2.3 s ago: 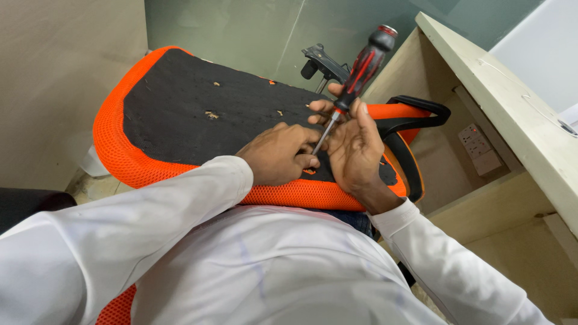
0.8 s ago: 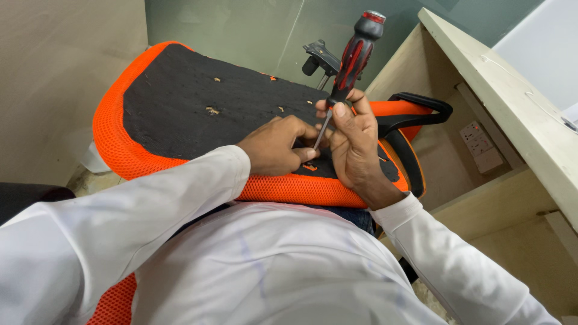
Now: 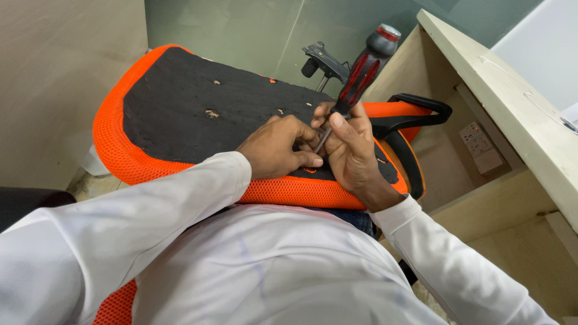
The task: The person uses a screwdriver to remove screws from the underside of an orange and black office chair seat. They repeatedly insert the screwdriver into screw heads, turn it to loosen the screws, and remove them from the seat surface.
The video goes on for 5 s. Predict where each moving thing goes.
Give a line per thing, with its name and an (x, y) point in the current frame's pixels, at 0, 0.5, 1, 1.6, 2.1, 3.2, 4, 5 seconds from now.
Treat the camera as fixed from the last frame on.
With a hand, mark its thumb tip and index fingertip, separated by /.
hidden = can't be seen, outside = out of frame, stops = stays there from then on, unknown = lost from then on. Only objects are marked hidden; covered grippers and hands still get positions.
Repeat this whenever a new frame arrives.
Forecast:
red and black screwdriver: (352, 92) (353, 91) (363, 94) (360, 94) (357, 93) (339, 90) stops
right hand: (339, 120)/(336, 97) (357, 106)/(331, 95) (362, 108)/(329, 94) (355, 108)/(329, 98) (346, 105)/(334, 97) (349, 108)/(319, 101) (347, 106)/(333, 95) (343, 115)/(327, 95)

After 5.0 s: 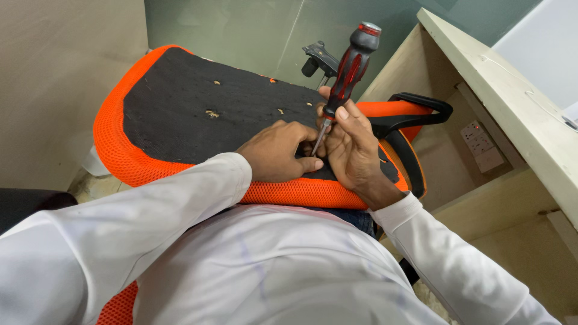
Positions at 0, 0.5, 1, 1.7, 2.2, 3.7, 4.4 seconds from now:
red and black screwdriver: (341, 90) (342, 89) (344, 90) (348, 91) (356, 94) (354, 96) (389, 86)
right hand: (342, 114)/(326, 94) (344, 106)/(327, 95) (339, 109)/(330, 96) (363, 89)/(349, 59) (359, 96)/(362, 57) (359, 92)/(364, 72) (380, 93)/(392, 79)

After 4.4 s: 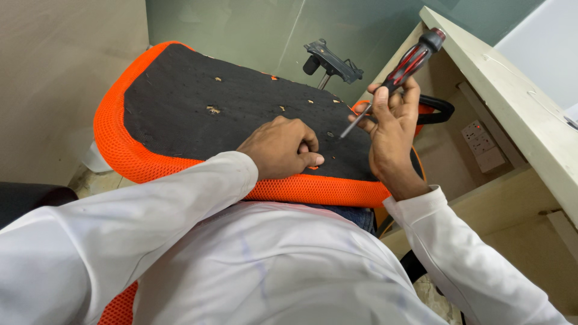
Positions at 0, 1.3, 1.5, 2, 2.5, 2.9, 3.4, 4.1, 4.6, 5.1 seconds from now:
red and black screwdriver: (391, 83) (378, 142) (380, 145) (380, 142) (377, 132) (400, 151) (413, 168) (412, 172) (410, 169) (415, 162)
orange and black chair seat: (247, 122) (237, 126) (234, 126) (231, 123) (233, 124) (257, 133) (271, 138) (277, 134) stops
small dark metal screw: hidden hidden hidden hidden hidden hidden hidden hidden (321, 105) (329, 138)
left hand: (317, 162)/(312, 159) (300, 149)/(288, 149) (293, 146)/(280, 146) (294, 141)/(283, 143) (296, 142)/(286, 141) (293, 135)/(287, 134) (281, 123)/(271, 117) (272, 99)/(257, 106) (313, 126)/(317, 111) (336, 157)/(343, 138)
right hand: (382, 90)/(394, 76) (363, 148)/(365, 148) (364, 152)/(364, 146) (363, 138)/(360, 137) (359, 128)/(359, 127) (382, 146)/(382, 145) (391, 158)/(391, 158) (395, 161)/(394, 162) (393, 155)/(382, 153) (394, 155)/(401, 153)

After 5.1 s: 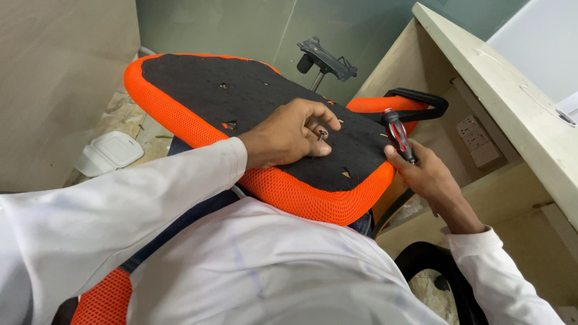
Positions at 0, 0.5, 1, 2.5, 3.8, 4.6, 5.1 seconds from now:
red and black screwdriver: (409, 159) (405, 158) (407, 158) (376, 126) (431, 41) (416, 66) (418, 70)
small dark metal screw: (322, 135) (339, 159) (346, 172) (354, 163) hidden (350, 148) (356, 153)
left hand: (330, 154)/(337, 134) (339, 168)/(335, 165) (341, 178)/(344, 174) (352, 177)/(344, 173) (359, 157)/(358, 157) (358, 154)/(347, 167) (353, 154)/(352, 162)
right hand: (389, 152)/(396, 150) (382, 150)/(390, 156) (386, 147)/(395, 156) (373, 112)/(364, 126) (447, 36)/(425, 32) (403, 79)/(407, 52) (408, 86)/(413, 56)

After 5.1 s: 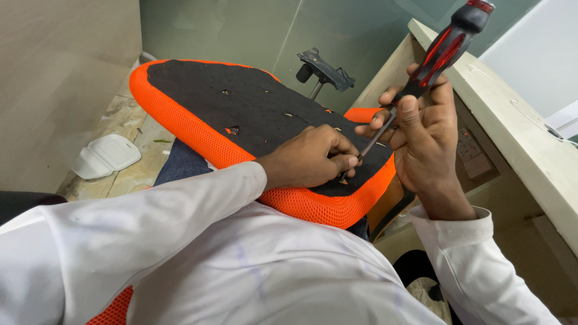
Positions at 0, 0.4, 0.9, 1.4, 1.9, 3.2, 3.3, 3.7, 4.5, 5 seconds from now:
red and black screwdriver: (418, 83) (418, 83) (413, 82) (419, 84) (412, 80) (405, 78) (407, 79) (411, 80) (412, 82) (406, 84)
left hand: (355, 162)/(354, 169) (357, 162)/(356, 166) (361, 165)/(355, 169) (363, 161)/(350, 179) (363, 162)/(350, 177) (364, 158)/(353, 171) (366, 156)/(357, 171) (367, 163)/(361, 165) (362, 163)/(360, 158) (349, 159)/(363, 158)
right hand: (409, 98)/(413, 70) (407, 98)/(407, 69) (408, 96)/(396, 74) (387, 99)/(402, 79) (412, 87)/(405, 73) (412, 87)/(401, 68) (408, 88)/(410, 69) (415, 86)/(400, 61) (410, 88)/(396, 70) (403, 102)/(401, 62)

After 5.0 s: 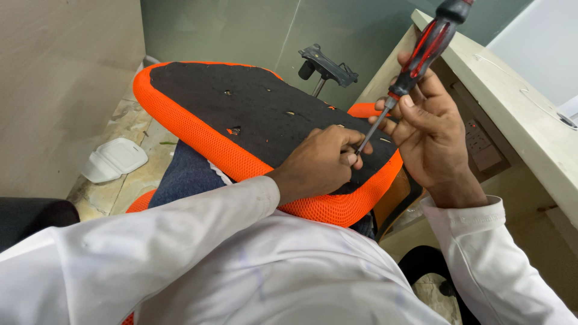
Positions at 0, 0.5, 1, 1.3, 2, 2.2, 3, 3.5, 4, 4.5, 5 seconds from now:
red and black screwdriver: (407, 79) (419, 83) (410, 78) (421, 83) (420, 83) (408, 80) (407, 80) (416, 85) (417, 80) (407, 80) (411, 86)
left hand: (350, 157)/(365, 156) (364, 162)/(365, 157) (357, 154)/(368, 153) (363, 156)/(362, 161) (361, 156)/(360, 164) (357, 155)/(363, 159) (360, 156)/(366, 153) (362, 158)/(366, 156) (363, 160)/(361, 158) (363, 157)/(364, 155) (362, 156)/(359, 164)
right hand: (404, 97)/(402, 56) (403, 92)/(401, 71) (410, 89)/(409, 70) (411, 88)/(401, 63) (416, 86)/(398, 71) (418, 90)/(397, 66) (415, 86)/(405, 74) (427, 88)/(402, 69) (402, 92)/(410, 76) (412, 91)/(398, 67) (419, 86)/(402, 66)

